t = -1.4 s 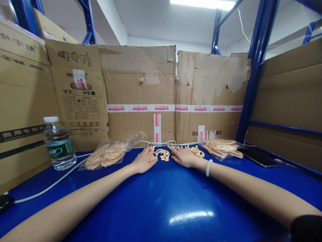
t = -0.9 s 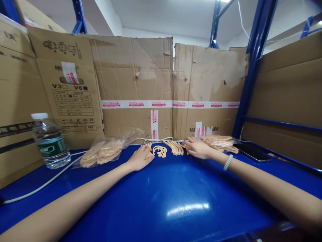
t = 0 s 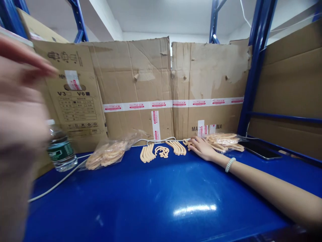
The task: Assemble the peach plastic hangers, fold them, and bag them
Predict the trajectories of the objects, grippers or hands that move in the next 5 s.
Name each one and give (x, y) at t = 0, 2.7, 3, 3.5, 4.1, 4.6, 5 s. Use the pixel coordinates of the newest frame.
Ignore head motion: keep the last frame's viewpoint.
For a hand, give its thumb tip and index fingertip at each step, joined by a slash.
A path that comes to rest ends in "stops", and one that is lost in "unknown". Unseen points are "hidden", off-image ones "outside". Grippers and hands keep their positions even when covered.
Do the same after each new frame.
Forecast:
peach plastic hanger arm: (142, 155) (142, 155) (142, 151) (139, 154) (141, 150) (152, 158) (151, 164)
peach plastic hanger hook: (159, 149) (159, 149) (159, 149) (160, 148) (162, 154) (170, 156) (169, 147)
right hand: (189, 146)/(188, 143) (173, 151)/(170, 150) (167, 154)/(163, 156) (163, 146)/(163, 148) (168, 149)/(168, 148) (168, 156)/(170, 158) (165, 164)/(167, 159)

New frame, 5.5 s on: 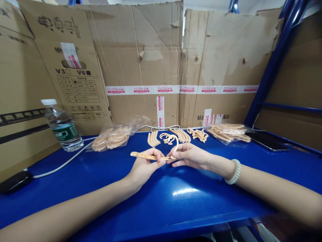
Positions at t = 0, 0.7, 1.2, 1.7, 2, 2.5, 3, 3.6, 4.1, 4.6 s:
peach plastic hanger arm: (149, 157) (151, 159) (150, 155) (155, 149) (153, 148) (155, 149) (155, 149) stops
peach plastic hanger hook: (176, 141) (176, 143) (178, 143) (176, 145) (166, 144) (168, 144) (168, 145) (175, 146) (172, 145) (172, 150)
peach plastic hanger arm: (178, 135) (178, 135) (178, 135) (178, 135) (178, 135) (176, 132) (180, 133) (170, 147) (182, 141) (184, 143)
left hand: (166, 160)/(159, 163) (169, 164)/(163, 166) (169, 162)/(163, 156) (172, 164)/(161, 154) (171, 163)/(160, 153) (171, 165)/(164, 158) (172, 163)/(166, 159) (173, 166)/(168, 164) (171, 164)/(166, 158) (170, 163)/(166, 158)
right hand: (171, 155)/(170, 156) (169, 159)/(171, 158) (168, 159)/(173, 159) (166, 162)/(168, 159) (178, 134)/(178, 139) (181, 142)/(175, 141) (183, 134)/(179, 134) (180, 142)/(180, 143) (177, 159)/(176, 147) (176, 162)/(176, 153)

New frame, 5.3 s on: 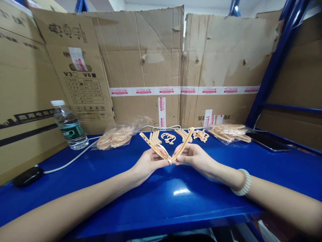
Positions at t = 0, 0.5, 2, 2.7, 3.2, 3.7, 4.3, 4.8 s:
peach plastic hanger arm: (154, 148) (153, 149) (158, 160) (158, 152) (154, 160) (156, 153) (159, 150) (158, 151)
peach plastic hanger hook: (166, 152) (172, 144) (174, 148) (174, 141) (170, 146) (172, 142) (173, 140) (174, 140)
peach plastic hanger arm: (184, 145) (184, 144) (188, 157) (186, 150) (184, 155) (184, 151) (186, 149) (187, 148)
left hand: (172, 163)/(166, 156) (172, 165)/(165, 158) (148, 160)/(148, 160) (149, 151)/(148, 152) (140, 160)/(144, 160) (145, 153)/(148, 154) (148, 150)/(149, 151) (143, 147)/(147, 148)
right hand: (175, 160)/(175, 154) (175, 166)/(175, 158) (201, 154)/(198, 155) (197, 149)/(197, 150) (196, 154)/(196, 154) (196, 152)/(197, 151) (196, 149)/(199, 149) (202, 149)/(200, 147)

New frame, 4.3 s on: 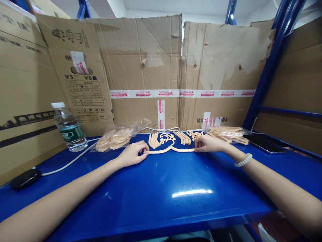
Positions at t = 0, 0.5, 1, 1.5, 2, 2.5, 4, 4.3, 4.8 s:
peach plastic hanger arm: (150, 141) (150, 141) (150, 141) (150, 140) (147, 140) (143, 142) (155, 156) (154, 156) (156, 160)
peach plastic hanger hook: hidden hidden hidden (165, 136) (165, 136) (165, 134) (176, 143) stops
left hand: (147, 152)/(148, 153) (142, 149)/(146, 150) (142, 148)/(150, 145) (143, 148)/(153, 143) (141, 150)/(151, 145) (144, 148)/(148, 148) (165, 160)/(159, 159) (165, 158)/(159, 160) (166, 162)/(161, 166)
right hand: (195, 151)/(198, 151) (201, 151)/(198, 149) (202, 151)/(198, 149) (200, 150)/(197, 149) (184, 136)/(182, 136) (167, 136)/(169, 135) (174, 155)/(174, 158) (173, 155)/(173, 157) (173, 156)/(176, 158)

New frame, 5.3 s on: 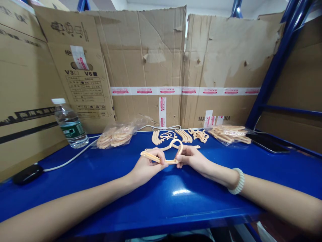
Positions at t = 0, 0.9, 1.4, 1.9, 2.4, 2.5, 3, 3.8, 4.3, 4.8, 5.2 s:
peach plastic hanger arm: (157, 159) (154, 151) (153, 149) (153, 150) (152, 150) (151, 150) (151, 151) (150, 154) (151, 152) (152, 151) (153, 149)
peach plastic hanger hook: (180, 144) (169, 144) (170, 142) (170, 142) (169, 143) (169, 142) (166, 144) (161, 152) (161, 154) (162, 153) (165, 147)
peach plastic hanger arm: (181, 135) (181, 135) (181, 133) (182, 133) (176, 145) (174, 146) (178, 137) (178, 142) stops
left hand: (169, 163)/(162, 166) (172, 163)/(166, 162) (172, 161)/(169, 159) (172, 160)/(169, 159) (172, 161)/(169, 159) (172, 161)/(168, 160) (171, 163)/(168, 159) (169, 166)/(168, 163) stops
right hand: (173, 159)/(177, 158) (175, 144)/(173, 145) (183, 141)/(181, 143) (182, 132)/(180, 132) (183, 137)/(180, 139) (182, 139)/(179, 140) (177, 153)/(177, 146) (173, 159)/(171, 153) (172, 161)/(172, 156) (173, 163)/(172, 158) (171, 163)/(172, 161)

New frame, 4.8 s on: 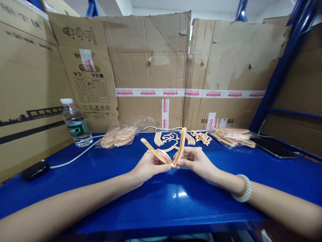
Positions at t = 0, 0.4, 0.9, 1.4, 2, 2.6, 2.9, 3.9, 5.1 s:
peach plastic hanger arm: (154, 152) (156, 149) (152, 142) (157, 147) (159, 155) stops
peach plastic hanger hook: (165, 154) (168, 148) (165, 140) (177, 135) (175, 142) stops
peach plastic hanger arm: (182, 147) (180, 146) (186, 144) (189, 150) (187, 154) (187, 154) (188, 155) stops
left hand: (173, 168)/(170, 163) (172, 168)/(171, 163) (169, 155)/(167, 153) (157, 146)/(155, 143) (154, 155)/(153, 154) (157, 154)/(159, 152) (157, 154)/(158, 152) (155, 154)/(158, 153) (149, 147)/(150, 149)
right hand: (175, 164)/(174, 160) (173, 164)/(174, 162) (181, 150)/(181, 146) (195, 147)/(195, 148) (197, 152)/(195, 154) (193, 155)/(194, 153) (196, 155)/(195, 153) (201, 151)/(199, 148) (207, 145)/(202, 148)

